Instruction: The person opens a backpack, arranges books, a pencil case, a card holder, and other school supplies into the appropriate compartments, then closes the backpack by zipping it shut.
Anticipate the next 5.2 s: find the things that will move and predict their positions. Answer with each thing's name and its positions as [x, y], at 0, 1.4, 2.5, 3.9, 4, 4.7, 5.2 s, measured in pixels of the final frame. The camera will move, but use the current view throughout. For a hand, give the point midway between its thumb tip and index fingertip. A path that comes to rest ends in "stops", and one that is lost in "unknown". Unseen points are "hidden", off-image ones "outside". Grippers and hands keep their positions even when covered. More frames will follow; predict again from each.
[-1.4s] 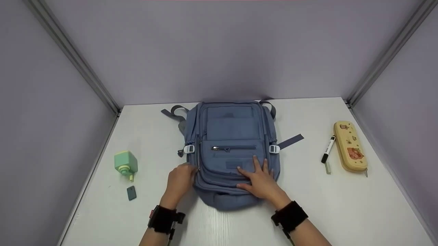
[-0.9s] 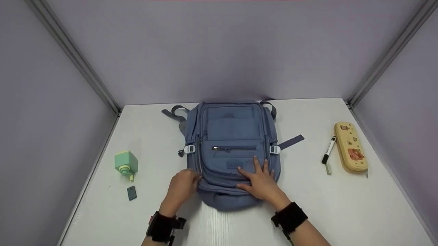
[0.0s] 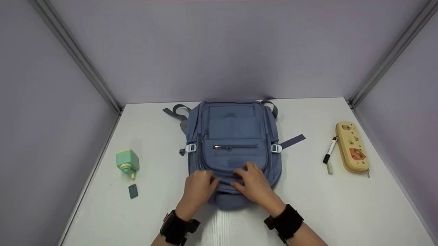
left hand: [215, 181] [210, 178] [211, 178] [233, 181] [233, 182] [231, 179] [230, 178]
right hand: [231, 179] [222, 181] [249, 182] [261, 180] [265, 179] [273, 159] [273, 158]

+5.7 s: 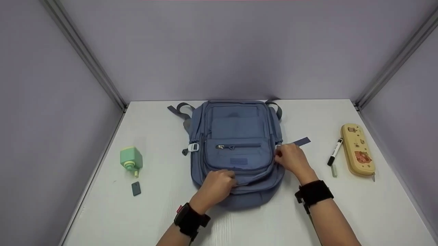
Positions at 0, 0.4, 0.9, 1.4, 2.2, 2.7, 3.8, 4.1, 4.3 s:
left hand: [234, 184] [235, 186] [233, 187] [230, 188] [229, 187] [229, 174] [216, 146] [216, 137] [213, 132]
right hand: [276, 157] [275, 159] [277, 161] [278, 144] [274, 134] [248, 167] [259, 141] [257, 138] [262, 135]

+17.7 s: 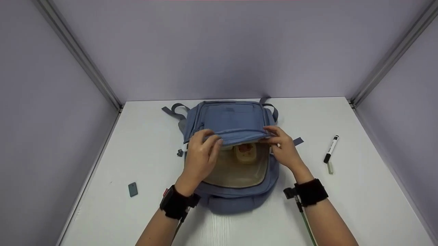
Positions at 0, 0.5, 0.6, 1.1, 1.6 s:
left hand: [220, 139] [222, 155] [223, 159] [224, 163] [226, 162]
right hand: [265, 142] [273, 167] [271, 166] [243, 156] [243, 157]

